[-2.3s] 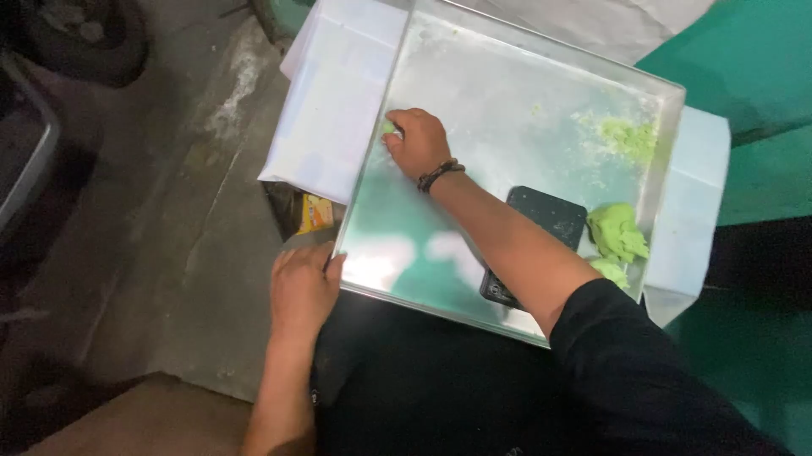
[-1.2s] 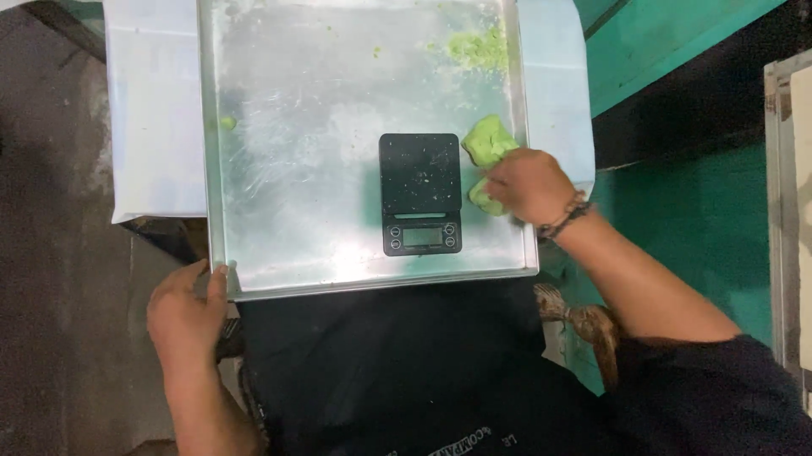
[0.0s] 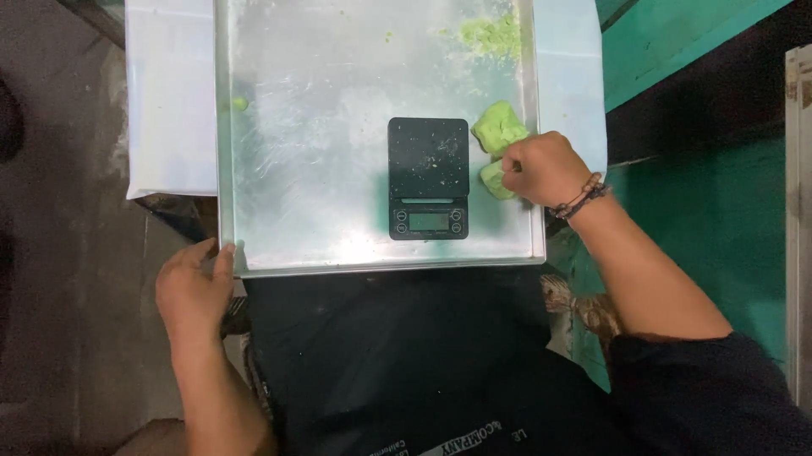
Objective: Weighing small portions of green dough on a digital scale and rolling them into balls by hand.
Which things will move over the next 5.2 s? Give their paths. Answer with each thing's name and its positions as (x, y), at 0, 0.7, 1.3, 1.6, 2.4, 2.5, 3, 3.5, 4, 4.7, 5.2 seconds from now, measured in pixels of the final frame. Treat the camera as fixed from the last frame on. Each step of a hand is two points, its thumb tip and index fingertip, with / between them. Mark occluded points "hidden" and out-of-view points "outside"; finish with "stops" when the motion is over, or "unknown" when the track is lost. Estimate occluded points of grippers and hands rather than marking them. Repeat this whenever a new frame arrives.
small green dough piece: hidden hidden (451, 177) (443, 179) (436, 177) (435, 177) (434, 178) (434, 179) (431, 184) hidden hidden
left hand: (227, 247)/(210, 240) (226, 247)/(208, 242) (225, 250)/(209, 246) (225, 250)/(207, 246) (204, 251)/(186, 243) (202, 252)/(185, 243) (230, 244)/(218, 236) (258, 236)/(248, 229) (311, 230)/(303, 219) (384, 170)/(414, 161) (371, 175)/(381, 168)
right hand: (510, 176)/(507, 169) (525, 155)/(519, 154) (460, 177)/(454, 171) (449, 171)/(446, 169) (451, 173)/(439, 168) (445, 176)/(433, 173) (442, 182)/(426, 180) (446, 174)/(440, 171) (424, 188)/(442, 183) (398, 215)/(398, 213) (450, 166)/(445, 166)

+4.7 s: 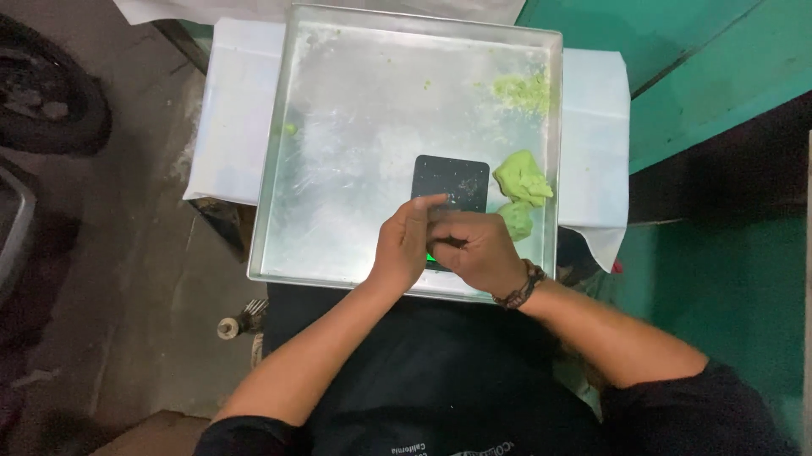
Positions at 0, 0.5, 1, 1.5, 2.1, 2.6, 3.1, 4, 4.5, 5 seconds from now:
left hand: (419, 202)/(447, 198) (406, 206)/(416, 201) (391, 205)/(399, 194) (390, 196)/(398, 182) (419, 280)/(421, 149) (437, 288)/(446, 153) (425, 277)/(429, 148) (423, 251)/(405, 127) (434, 262)/(419, 141) (419, 256)/(413, 146)
right hand: (427, 244)/(427, 242) (480, 206)/(475, 206) (492, 211)/(505, 213) (475, 184)/(482, 192) (413, 165)/(354, 111) (460, 130)/(374, 107) (432, 148)/(354, 125) (436, 131)/(346, 122) (415, 145)/(336, 136) (451, 133)/(369, 106)

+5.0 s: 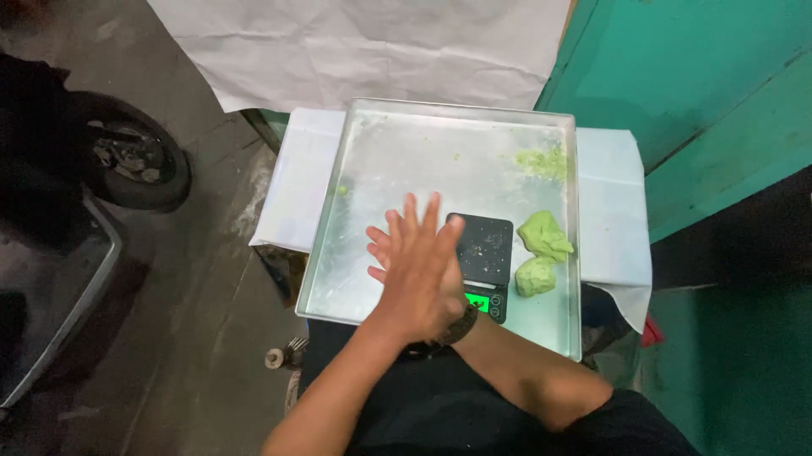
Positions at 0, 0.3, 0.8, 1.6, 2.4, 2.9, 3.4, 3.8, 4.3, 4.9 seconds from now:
small green dough piece: hidden hidden hidden hidden hidden (411, 246) (396, 236) (395, 238) (390, 238) (396, 238)
left hand: (464, 310)/(462, 218) (477, 326)/(471, 225) (463, 297)/(453, 211) (465, 282)/(447, 205) (397, 243)/(375, 184) (416, 250)/(414, 233) (395, 239)/(399, 227) (398, 242)/(397, 227) (387, 240)/(391, 232) (387, 239)/(392, 234)
right hand: (494, 208)/(425, 185) (490, 205)/(423, 185) (461, 209)/(398, 202) (473, 221)/(411, 209) (402, 246)/(367, 239) (417, 229)/(408, 205) (402, 232)/(398, 223) (405, 229)/(401, 233) (396, 241)/(396, 237) (396, 247)/(393, 233)

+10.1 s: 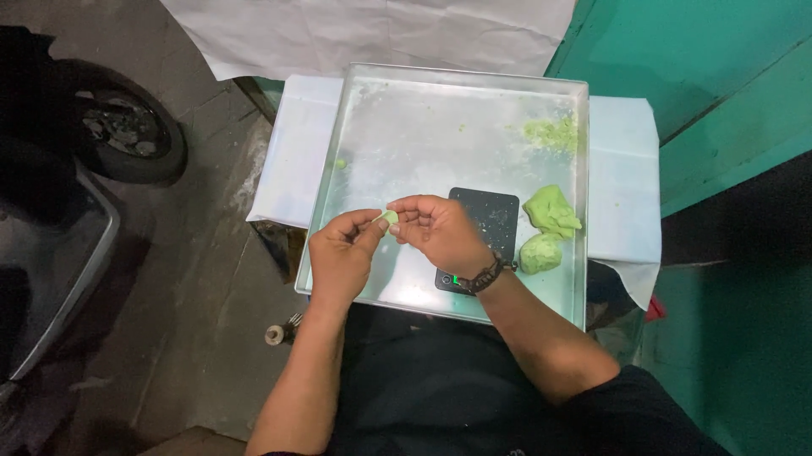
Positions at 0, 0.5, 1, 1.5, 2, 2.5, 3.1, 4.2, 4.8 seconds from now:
left hand: (382, 226)/(377, 214) (382, 226)/(378, 217) (381, 229)/(382, 224) (386, 235)/(377, 220) (377, 232)/(379, 221) (383, 233)/(386, 223) (384, 233)/(381, 226) (380, 236)/(391, 222) (383, 243)/(386, 221)
right hand: (393, 227)/(391, 211) (395, 225)/(393, 213) (396, 226)/(393, 221) (394, 228)/(391, 216) (393, 235)/(388, 229) (394, 231)/(395, 223) (399, 231)/(394, 225) (401, 235)/(396, 222) (397, 230)/(396, 215)

